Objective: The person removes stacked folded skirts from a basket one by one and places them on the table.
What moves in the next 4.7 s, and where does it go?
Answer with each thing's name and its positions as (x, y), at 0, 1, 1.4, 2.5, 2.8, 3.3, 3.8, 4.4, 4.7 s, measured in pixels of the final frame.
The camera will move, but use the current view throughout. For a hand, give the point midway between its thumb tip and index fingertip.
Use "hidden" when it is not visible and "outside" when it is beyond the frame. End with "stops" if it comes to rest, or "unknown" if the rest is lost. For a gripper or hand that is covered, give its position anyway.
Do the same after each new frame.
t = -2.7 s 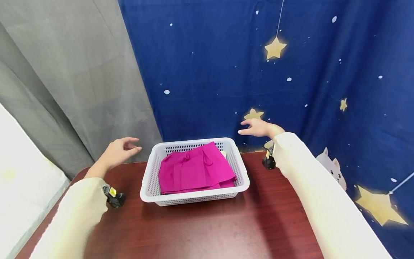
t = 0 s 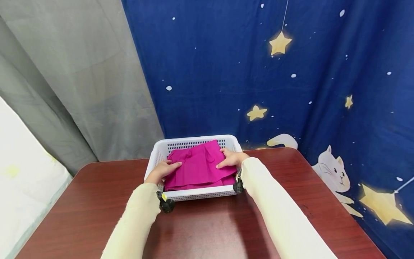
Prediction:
magenta pleated skirt: (198, 166) (200, 166) (199, 163) (198, 150) (197, 147) (196, 146) (195, 148) (197, 162) (198, 175)
left hand: (171, 164) (175, 165) (173, 162) (167, 147) (166, 144) (164, 142) (162, 141) (161, 153) (159, 165)
right hand: (214, 160) (214, 159) (214, 156) (213, 139) (213, 135) (214, 134) (216, 134) (225, 144) (230, 155)

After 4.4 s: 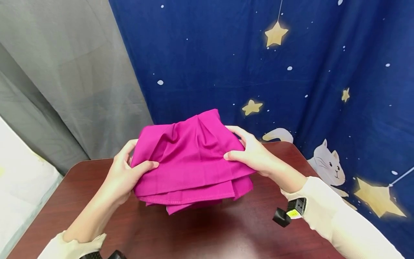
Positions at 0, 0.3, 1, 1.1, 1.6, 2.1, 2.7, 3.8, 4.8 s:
magenta pleated skirt: (190, 161) (191, 175) (201, 211) (203, 215) (207, 229) (209, 235) (208, 230) stops
left hand: (152, 153) (149, 165) (153, 206) (155, 211) (166, 226) (173, 233) (174, 223) (171, 224) (153, 217)
right hand: (219, 142) (224, 153) (237, 190) (239, 195) (239, 213) (237, 222) (232, 219) (230, 219) (245, 201)

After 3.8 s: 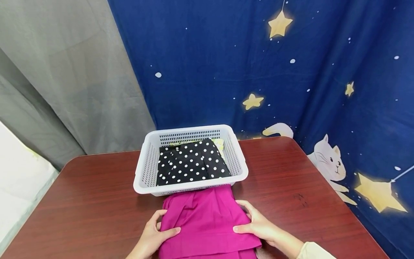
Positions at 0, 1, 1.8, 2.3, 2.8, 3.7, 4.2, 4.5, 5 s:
left hand: (171, 221) (152, 214) (152, 181) (160, 169) (164, 159) (159, 148) (161, 147) (162, 151) (163, 156)
right hand: (230, 216) (245, 198) (237, 169) (228, 156) (219, 149) (211, 135) (210, 134) (210, 136) (209, 145)

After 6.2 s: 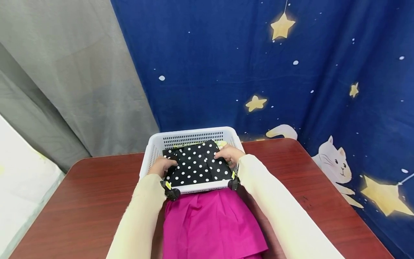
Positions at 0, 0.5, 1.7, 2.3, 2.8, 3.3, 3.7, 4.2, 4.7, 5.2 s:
black polka dot skirt: (195, 165) (195, 163) (196, 160) (198, 155) (198, 150) (198, 149) (197, 151) (196, 151) (197, 148) (205, 145)
left hand: (168, 165) (168, 167) (165, 159) (166, 152) (165, 146) (165, 145) (164, 146) (162, 145) (163, 142) (170, 139)
right hand: (213, 158) (212, 155) (214, 148) (217, 141) (219, 136) (219, 135) (219, 136) (218, 136) (220, 134) (228, 132)

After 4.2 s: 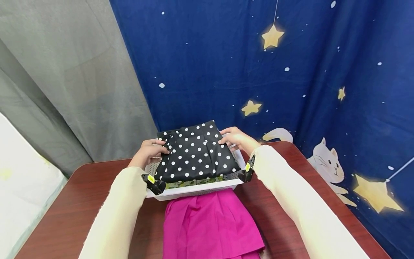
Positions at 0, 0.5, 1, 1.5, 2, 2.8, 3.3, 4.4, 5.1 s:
black polka dot skirt: (194, 153) (195, 150) (203, 147) (214, 146) (229, 146) (251, 149) (264, 151) (287, 162) (299, 175)
left hand: (162, 148) (163, 145) (170, 142) (181, 141) (195, 142) (218, 145) (231, 148) (257, 157) (269, 171)
right hand: (215, 139) (217, 137) (224, 134) (236, 133) (249, 133) (269, 137) (281, 138) (302, 147) (308, 161)

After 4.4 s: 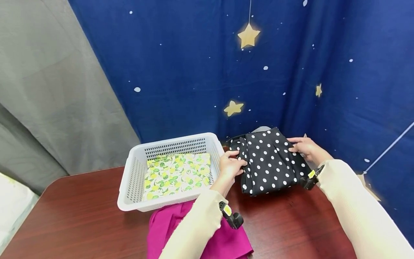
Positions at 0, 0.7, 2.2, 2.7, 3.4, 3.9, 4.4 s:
black polka dot skirt: (268, 162) (281, 175) (275, 183) stops
left hand: (240, 159) (253, 172) (241, 184) (245, 186) (254, 191) (245, 180) (218, 172)
right hand: (285, 146) (291, 159) (294, 166) (295, 156) (282, 147) (268, 144) (249, 142)

